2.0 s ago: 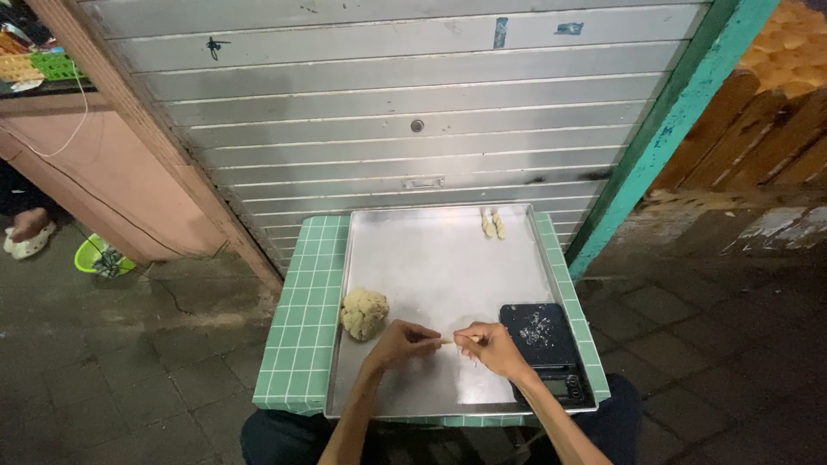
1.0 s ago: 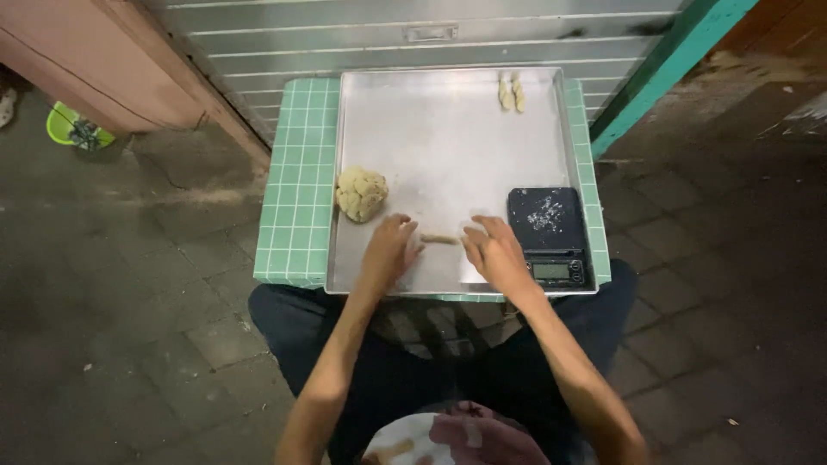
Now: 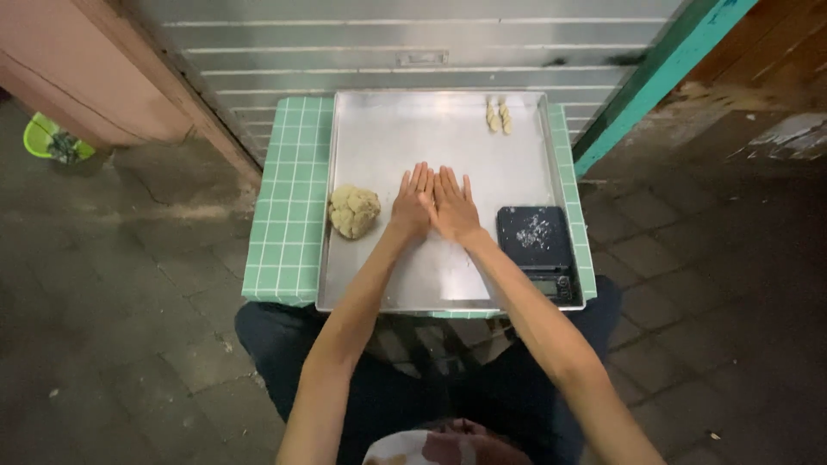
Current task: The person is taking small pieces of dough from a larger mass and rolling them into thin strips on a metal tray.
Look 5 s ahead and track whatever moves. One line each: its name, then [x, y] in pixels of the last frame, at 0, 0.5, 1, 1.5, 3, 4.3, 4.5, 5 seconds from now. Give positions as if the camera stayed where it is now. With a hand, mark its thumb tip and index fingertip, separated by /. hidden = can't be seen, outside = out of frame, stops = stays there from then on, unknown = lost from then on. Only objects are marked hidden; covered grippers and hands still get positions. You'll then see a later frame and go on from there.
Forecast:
thin strip of dough: [444, 238] [447, 240] [433, 244] hidden [425, 233] [409, 234] stops
left hand: [438, 206]/[433, 172] [447, 284]/[443, 240] [383, 285]/[382, 275] [374, 278]/[371, 276] [420, 236]/[417, 231] [409, 241]/[408, 233] stops
right hand: [417, 196]/[434, 177] [438, 281]/[451, 257] [418, 281]/[429, 248] [370, 178]/[386, 153] [425, 239]/[423, 235] [412, 243]/[417, 236] [411, 238]/[417, 234] [413, 247]/[417, 239]

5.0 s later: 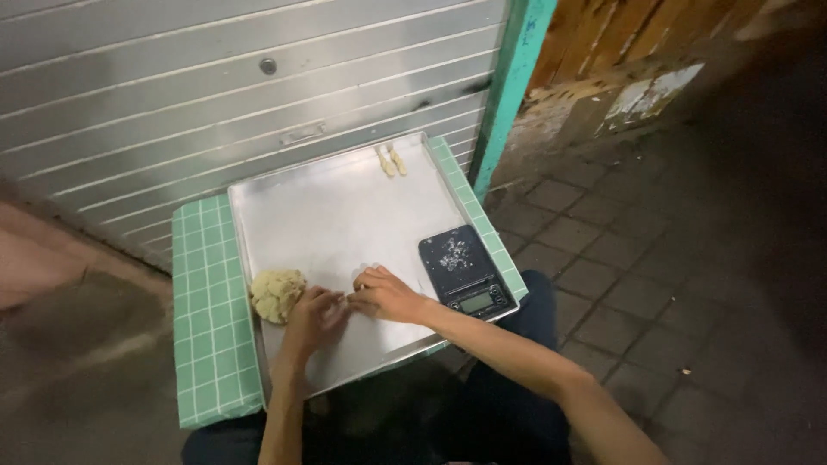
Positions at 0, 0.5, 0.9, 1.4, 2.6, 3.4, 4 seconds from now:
thin strip of dough: [348, 300] [350, 303] [354, 302] [353, 301] [365, 296] [371, 289] [380, 286]
left hand: [347, 308]/[345, 296] [348, 308]/[346, 305] [353, 306]/[349, 305] [351, 304]/[348, 307] [363, 299]/[361, 300] [371, 297]/[368, 290] [379, 293]/[379, 291]
right hand: [350, 308]/[352, 299] [348, 308]/[354, 304] [355, 306]/[357, 303] [356, 306]/[355, 301] [368, 296]/[370, 298] [372, 293]/[375, 290] [381, 288]/[382, 287]

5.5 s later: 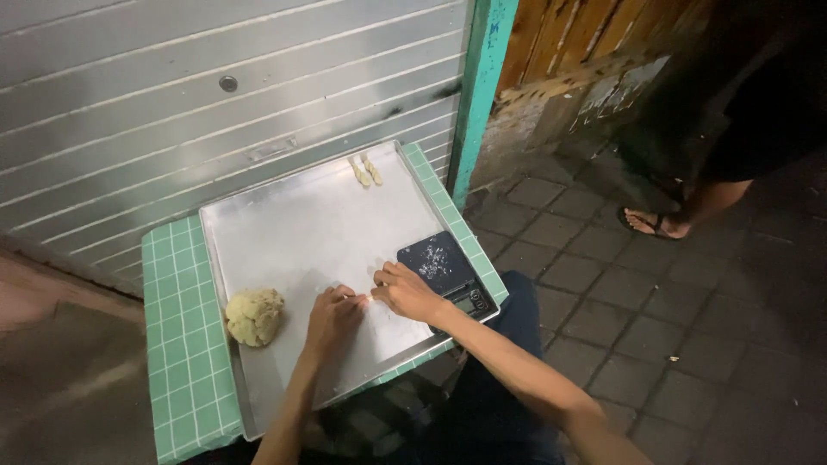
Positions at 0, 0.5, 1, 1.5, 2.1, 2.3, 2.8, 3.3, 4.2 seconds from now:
left hand: [364, 304]/[364, 303] [362, 307]/[362, 304] [364, 340]/[354, 304] [345, 281]/[330, 251] [363, 336]/[357, 299] [367, 349]/[351, 304] [341, 280]/[322, 252] [360, 321]/[340, 284] [350, 311]/[355, 290]
right hand: [371, 296]/[379, 298] [370, 298]/[380, 302] [350, 336]/[347, 303] [314, 285]/[330, 253] [344, 334]/[348, 292] [344, 340]/[351, 297] [321, 281]/[331, 246] [339, 326]/[345, 282] [350, 308]/[348, 279]

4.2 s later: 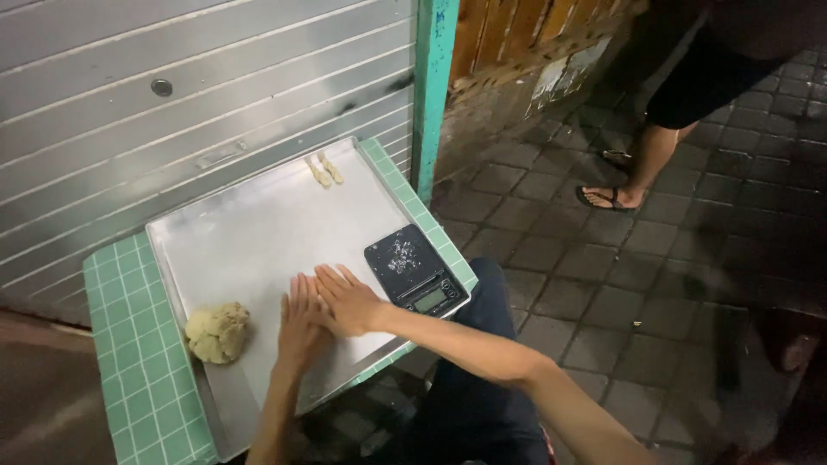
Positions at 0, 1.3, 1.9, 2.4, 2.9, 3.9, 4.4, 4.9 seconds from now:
left hand: [320, 313]/[323, 292] [333, 328]/[319, 297] [326, 318]/[314, 285] [325, 319]/[322, 316] [316, 306]/[318, 302] [332, 305]/[333, 300] [328, 303]/[325, 303] [313, 311]/[309, 306]
right hand: [318, 310]/[314, 281] [326, 329]/[317, 296] [316, 329]/[311, 290] [333, 310]/[337, 308] [328, 296]/[333, 299] [331, 293]/[340, 296] [330, 294]/[333, 298] [317, 305]/[326, 305]

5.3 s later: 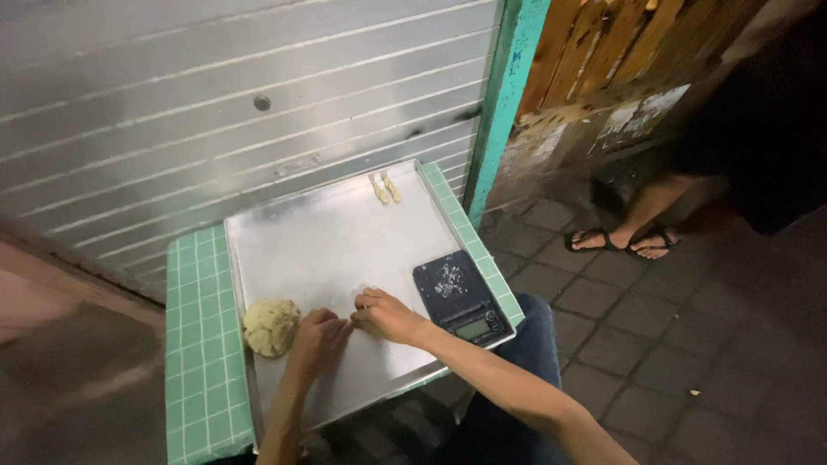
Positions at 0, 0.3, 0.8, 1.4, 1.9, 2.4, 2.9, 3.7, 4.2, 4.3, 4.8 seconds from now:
thin strip of dough: [350, 322] [346, 326] [339, 332] [331, 337] [328, 341] [336, 341] [334, 332] [339, 332] [349, 328] stops
left hand: [353, 326]/[348, 325] [345, 334]/[339, 327] [337, 341]/[333, 332] [330, 347]/[326, 345] [323, 351]/[322, 339] [334, 345]/[333, 342] [335, 341]/[331, 335] [343, 336]/[338, 338] [351, 331]/[346, 332] [351, 331]/[349, 331] [357, 329]/[354, 329]
right hand: [348, 324]/[354, 321] [349, 327]/[347, 319] [349, 330]/[342, 327] [337, 344]/[328, 333] [338, 340]/[330, 340] [338, 346]/[338, 342] [336, 340]/[338, 337] [345, 338]/[338, 337] [350, 327]/[360, 334] [351, 327]/[362, 334] [358, 330]/[356, 336]

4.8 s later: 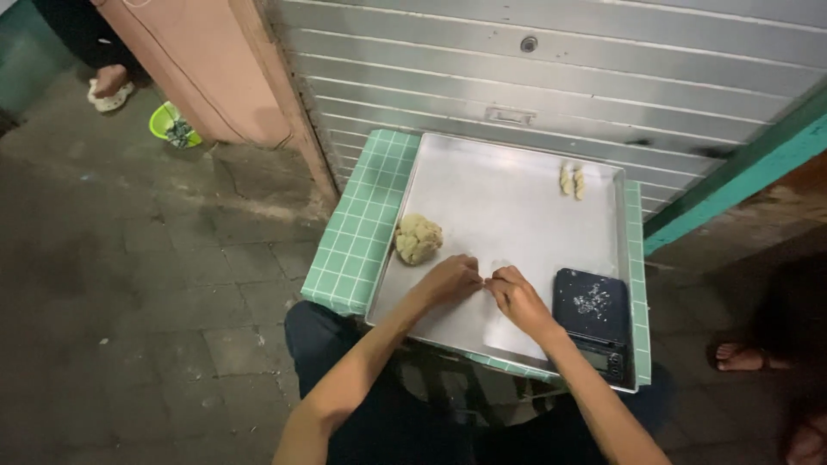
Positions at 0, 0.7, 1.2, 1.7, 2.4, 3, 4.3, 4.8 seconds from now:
thin strip of dough: [485, 283] [496, 282] [505, 285] [509, 288] [520, 290] [519, 291] [498, 283] [495, 259]
left hand: [482, 287]/[478, 286] [491, 286]/[489, 286] [494, 285]/[492, 289] [505, 290]/[500, 294] [513, 297]/[511, 300] [514, 291]/[511, 294] [506, 316]/[510, 285] [508, 272]/[513, 240]
right hand: [491, 288]/[485, 292] [500, 286]/[496, 286] [510, 289]/[509, 292] [513, 293]/[513, 299] [521, 292]/[523, 299] [522, 294]/[527, 303] [523, 300]/[529, 281] [492, 258]/[515, 241]

